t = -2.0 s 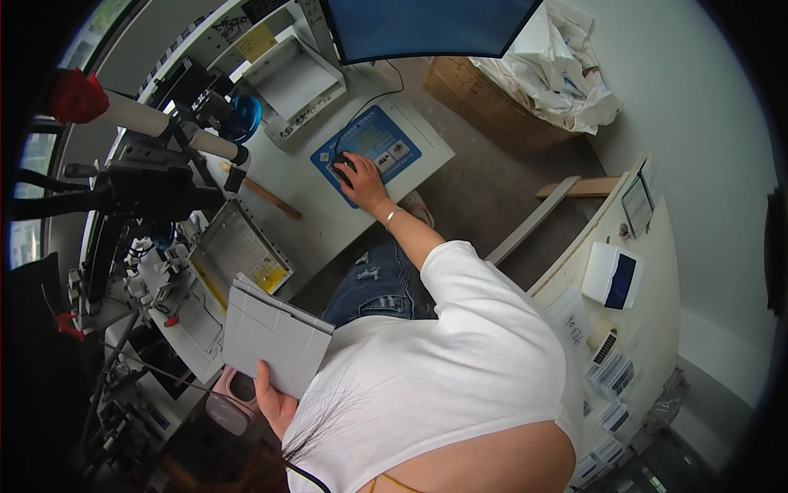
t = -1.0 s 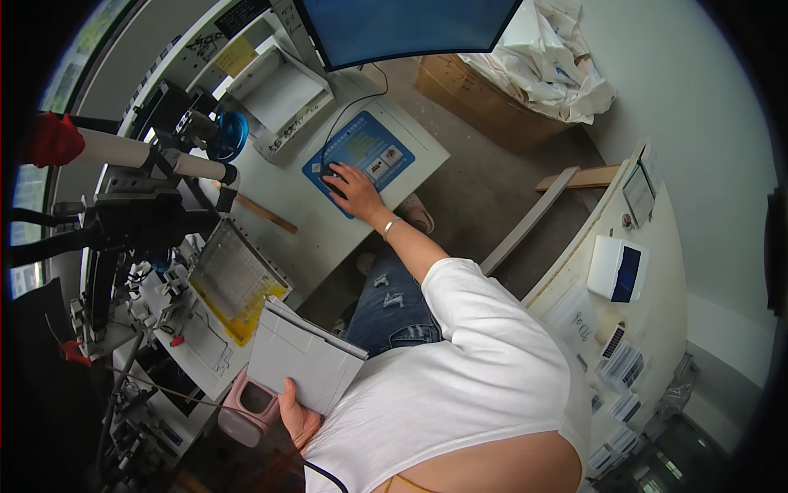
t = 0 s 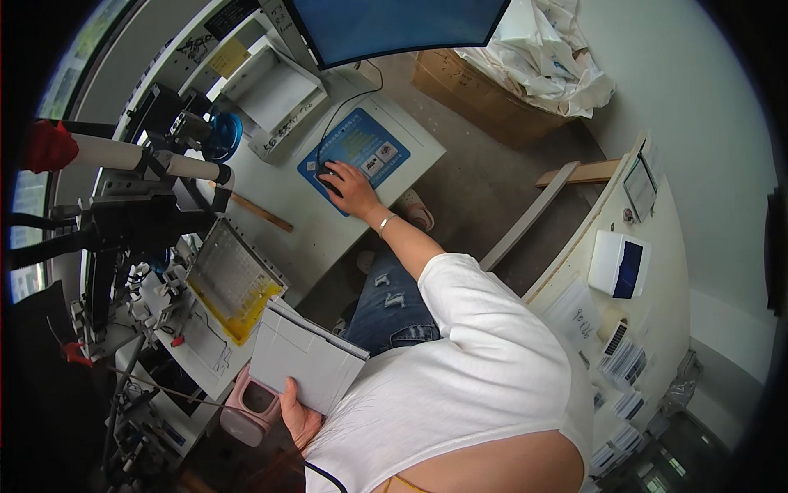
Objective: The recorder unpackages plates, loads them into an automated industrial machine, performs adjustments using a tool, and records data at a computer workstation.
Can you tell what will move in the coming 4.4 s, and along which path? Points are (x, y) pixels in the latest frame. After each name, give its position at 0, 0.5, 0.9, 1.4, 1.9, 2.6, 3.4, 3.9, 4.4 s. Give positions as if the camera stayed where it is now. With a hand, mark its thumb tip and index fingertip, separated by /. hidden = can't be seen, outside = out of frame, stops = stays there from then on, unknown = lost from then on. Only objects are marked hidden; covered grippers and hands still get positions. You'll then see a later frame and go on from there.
black wired computer mouse: (330, 179) (331, 180) (327, 183) (328, 179) (336, 170) (353, 157) (347, 162) stops
right hand: (331, 190)/(324, 177) (333, 192)/(326, 180) (333, 195)/(325, 183) (331, 193)/(324, 181) (336, 184)/(332, 168) (354, 172)/(348, 156) (349, 176)/(342, 160) stops

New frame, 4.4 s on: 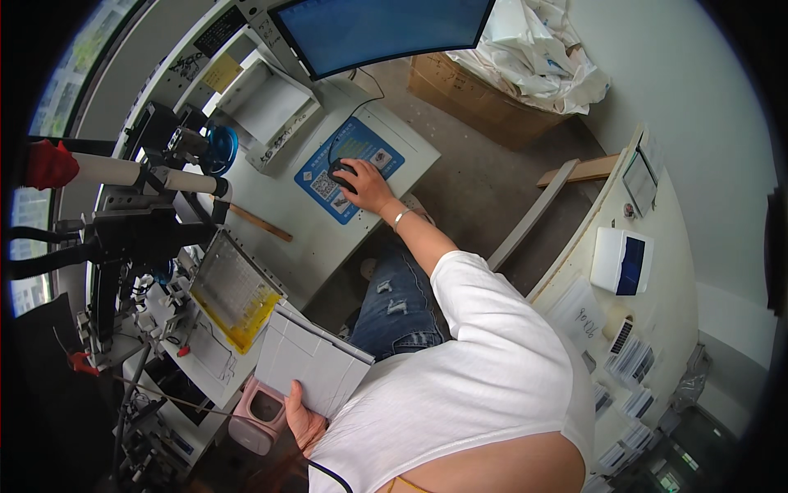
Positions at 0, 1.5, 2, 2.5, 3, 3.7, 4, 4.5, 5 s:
stack of gray plates: (313, 360) (319, 354) (307, 357) (321, 398) (323, 401) (324, 399) (323, 406) (312, 425) (314, 447)
black wired computer mouse: (342, 175) (348, 169) (345, 170) (345, 169) (346, 167) (348, 168) (347, 166) (344, 191) (344, 191)
left hand: (294, 382)/(294, 368) (303, 373)/(301, 355) (290, 372)/(293, 362) (304, 410)/(302, 395) (305, 415)/(303, 398) (310, 416)/(307, 394) (307, 423)/(305, 401) (303, 448)/(296, 425) (308, 466)/(299, 447)
right hand: (346, 189)/(339, 174) (348, 185)/(342, 170) (345, 187)/(340, 172) (347, 183)/(341, 169) (348, 181)/(342, 167) (348, 180)/(343, 166) (345, 182)/(342, 163) outside outside

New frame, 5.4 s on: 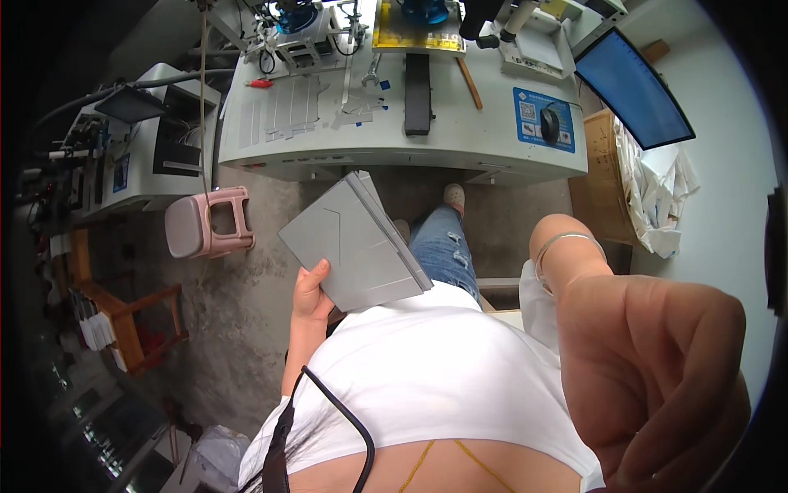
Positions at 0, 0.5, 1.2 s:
right hand: (652, 419)/(650, 427) (593, 337)/(598, 351) (372, 170)/(380, 171)

